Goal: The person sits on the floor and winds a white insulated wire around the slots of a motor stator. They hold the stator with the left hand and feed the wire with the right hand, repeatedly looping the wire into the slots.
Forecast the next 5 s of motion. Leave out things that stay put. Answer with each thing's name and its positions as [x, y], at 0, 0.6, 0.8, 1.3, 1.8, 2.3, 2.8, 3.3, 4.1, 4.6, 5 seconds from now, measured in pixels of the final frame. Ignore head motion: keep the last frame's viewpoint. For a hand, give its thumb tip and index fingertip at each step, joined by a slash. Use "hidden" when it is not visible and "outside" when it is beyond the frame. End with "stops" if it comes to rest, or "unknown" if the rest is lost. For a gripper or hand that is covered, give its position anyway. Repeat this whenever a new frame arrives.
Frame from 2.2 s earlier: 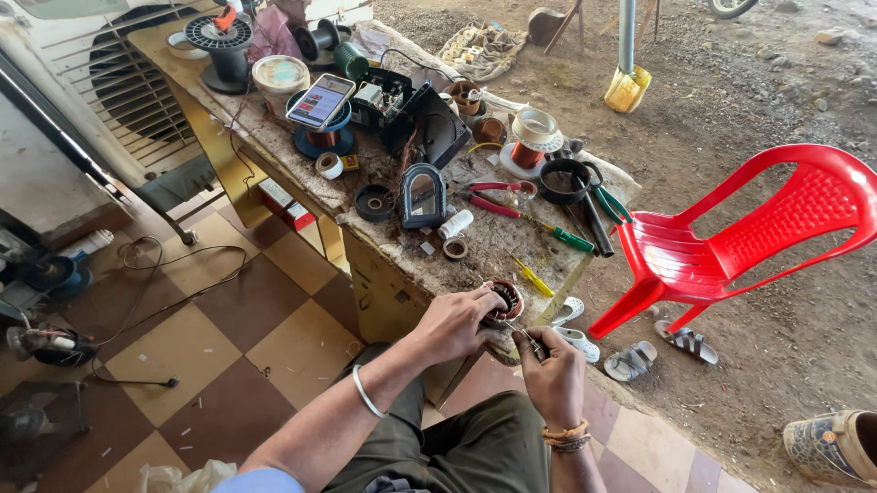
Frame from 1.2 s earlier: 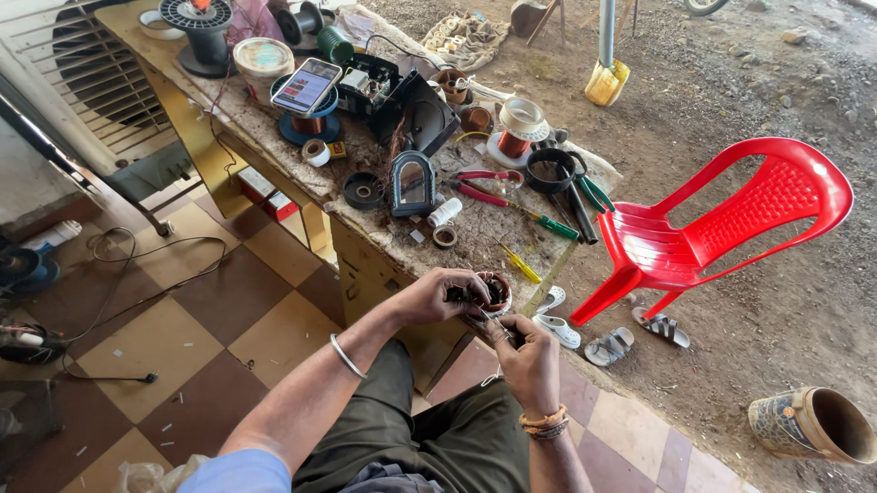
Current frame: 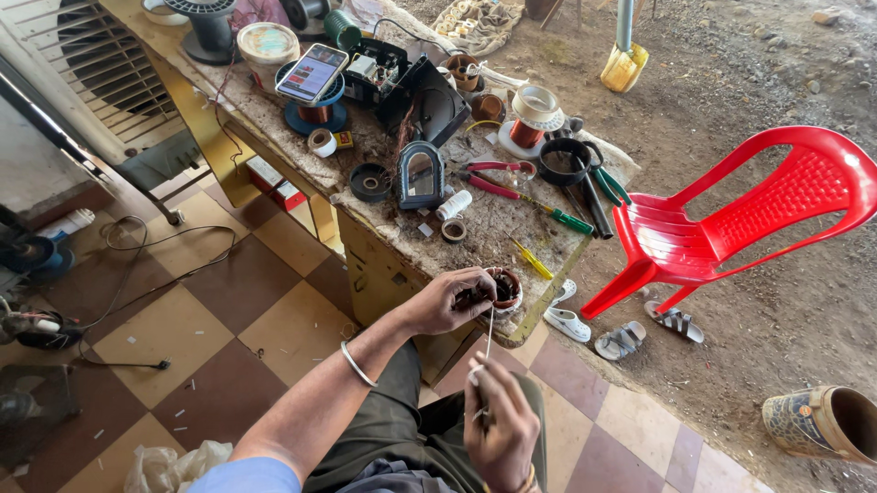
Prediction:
white insulated wire: [489, 337] [524, 395] [550, 407] [498, 327] [487, 349] [489, 328] [487, 342] [480, 350] [489, 350] [495, 364] [480, 349]
small dark metal hand tool: [485, 411] [637, 442] [659, 432] [515, 366] [521, 352] [509, 362] [532, 350] [521, 354] [552, 313] hidden hidden
right hand: [473, 382]/[476, 365] [615, 413]/[609, 409] [639, 404]/[637, 398] [491, 350]/[499, 340] [501, 336]/[510, 330] [489, 343]/[494, 341] [506, 335]/[522, 324] [502, 338]/[505, 329] [527, 299]/[527, 300] [538, 360]/[531, 342] [518, 343]/[521, 333]

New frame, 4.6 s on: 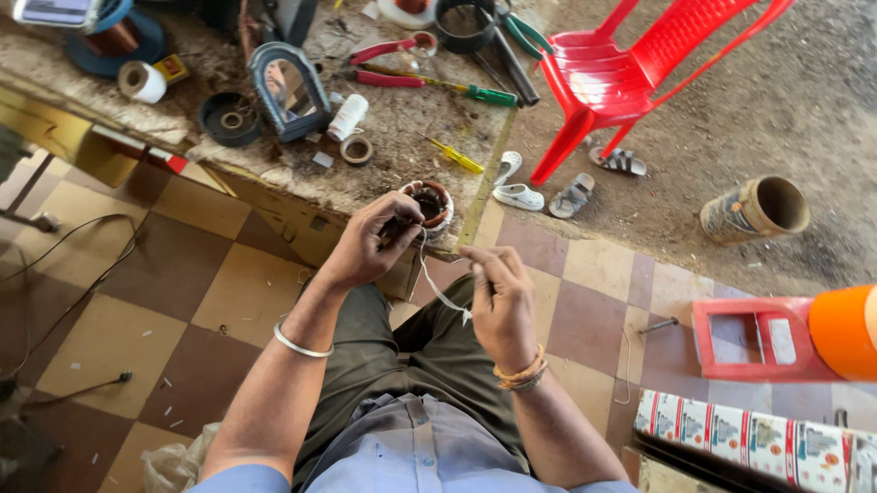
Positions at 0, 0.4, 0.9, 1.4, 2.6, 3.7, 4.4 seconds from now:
white insulated wire: [436, 286] [415, 276] [419, 260] [414, 266] [430, 308] [423, 237] [465, 292]
left hand: [418, 229]/[415, 218] [419, 229]/[416, 218] [418, 230]/[415, 218] [419, 230]/[416, 216] [420, 227]/[404, 188] [427, 223]/[411, 185] [425, 226]/[425, 204]
right hand: [479, 267]/[468, 251] [454, 257]/[452, 247] [446, 250]/[439, 236] [443, 247]/[435, 233] [450, 294]/[431, 283] [435, 178]/[438, 174] [595, 389]/[592, 375]

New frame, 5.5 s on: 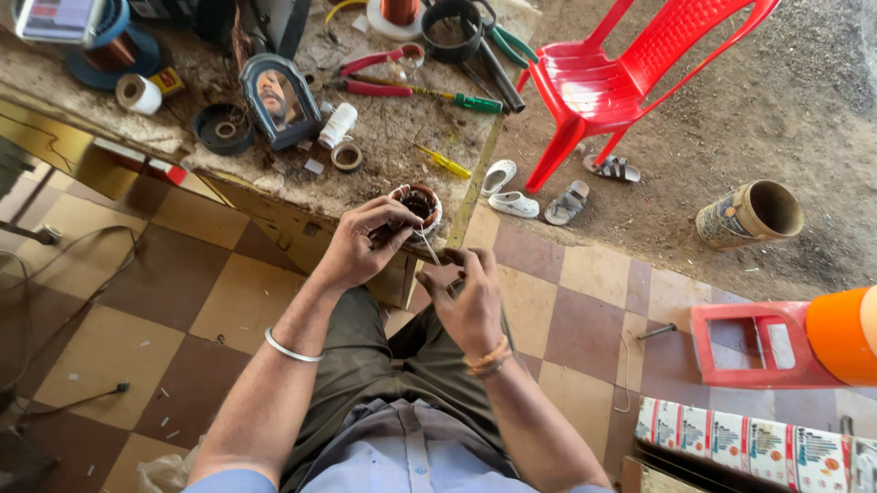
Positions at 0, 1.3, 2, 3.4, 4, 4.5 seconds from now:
white insulated wire: [429, 246] [439, 259] [432, 239] [436, 240] stops
small dark metal hand tool: hidden hidden hidden [482, 266] [497, 244] [488, 249]
left hand: [410, 231]/[417, 222] [409, 233]/[417, 223] [410, 233]/[418, 224] [447, 251]/[444, 234] [416, 251]/[400, 242] [423, 237]/[418, 191]
right hand: [429, 274]/[448, 251] [460, 246]/[452, 244] [443, 245]/[440, 239] [456, 254]/[461, 250] [470, 233]/[473, 235] [461, 241]/[465, 239]

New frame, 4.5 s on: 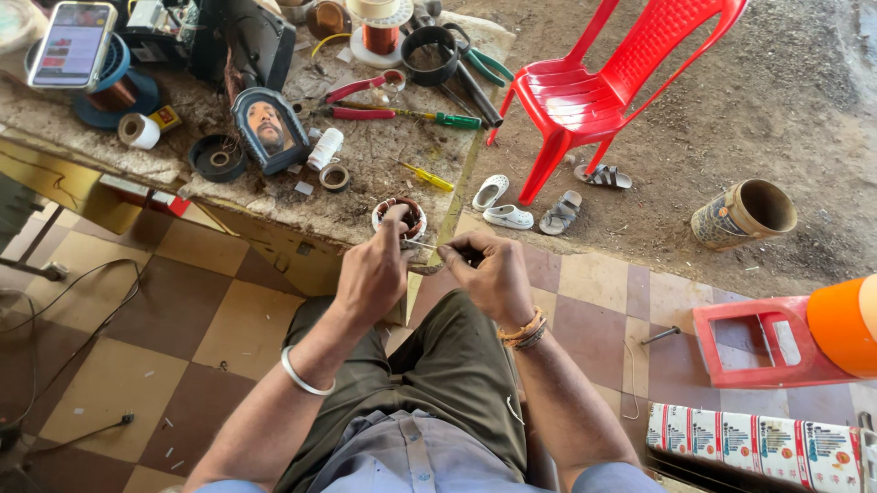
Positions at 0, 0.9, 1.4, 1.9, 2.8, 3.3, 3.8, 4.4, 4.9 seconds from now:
white insulated wire: [422, 245] [424, 259] [495, 304] [515, 335] [428, 283] [429, 271] [412, 279] [424, 260] [419, 258]
small dark metal hand tool: [470, 256] [472, 281] hidden hidden hidden hidden hidden hidden hidden
left hand: [409, 249]/[401, 205] [393, 241]/[400, 230] [386, 241]/[399, 231] [392, 242]/[401, 230] [393, 243]/[414, 232] [384, 245]/[407, 210] [390, 244]/[397, 197] stops
right hand: [443, 250]/[448, 248] [447, 280]/[451, 271] [539, 369]/[543, 365] [575, 418]/[578, 413] [460, 261]/[452, 254] [447, 241]/[442, 234] [430, 269]/[438, 259] [421, 223]/[413, 209] [416, 210]/[414, 199]

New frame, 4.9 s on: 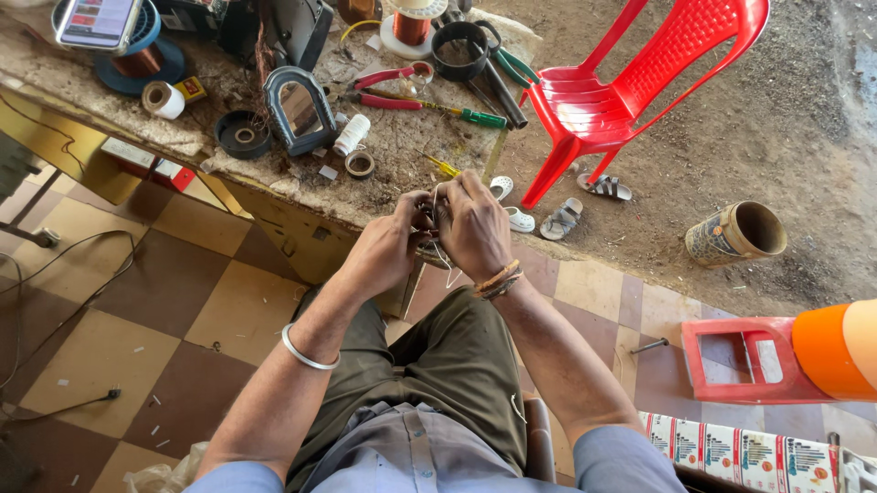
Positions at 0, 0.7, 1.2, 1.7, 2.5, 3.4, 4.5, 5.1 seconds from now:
white insulated wire: [441, 252] [445, 248] [450, 255] [602, 358] [445, 255] [435, 249] [448, 239] [440, 247]
left hand: [418, 237]/[424, 189] [421, 237]/[426, 193] [418, 235]/[427, 200] [429, 239]/[447, 226] [426, 237]/[439, 226] stops
right hand: [442, 205]/[441, 193] [440, 198]/[441, 188] [497, 194]/[501, 197] outside [450, 272]/[460, 253] [440, 256]/[434, 260] [452, 242]/[454, 242] [456, 254]/[455, 251]

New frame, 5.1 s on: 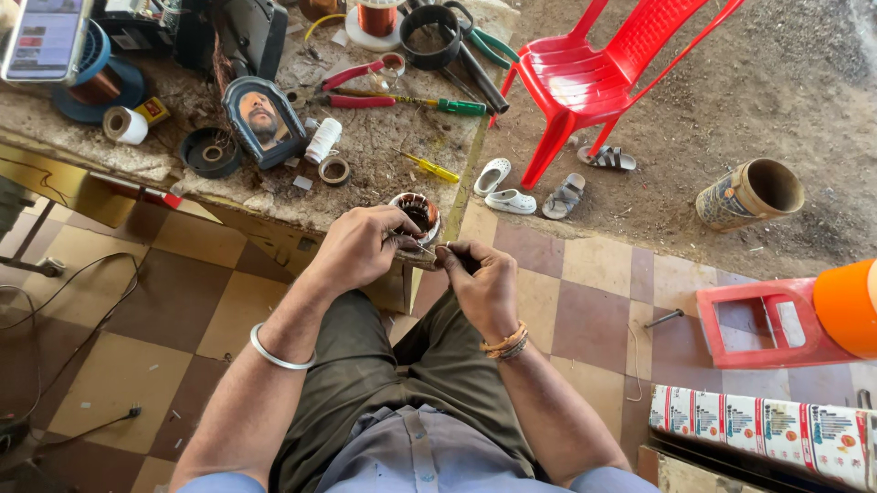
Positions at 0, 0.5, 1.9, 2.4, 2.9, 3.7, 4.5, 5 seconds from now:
white insulated wire: [423, 248] [479, 308] [439, 276] [433, 256] [438, 269] [436, 268] [426, 271] [418, 251]
small dark metal hand tool: [467, 262] hidden hidden [476, 272] [466, 248] [473, 285] [462, 252] hidden
left hand: [400, 242]/[415, 231] [403, 240]/[418, 228] [383, 233]/[415, 219] [383, 235]/[413, 222] [389, 239]/[415, 224] [403, 236]/[403, 184] [399, 234]/[400, 188] [406, 235]/[400, 190]
right hand: [441, 253]/[440, 250] [546, 375]/[548, 368] [448, 294]/[448, 294] [443, 265]/[448, 262] [435, 237]/[439, 240] [451, 267]/[456, 254] [443, 240]/[421, 224] [424, 215]/[414, 198]

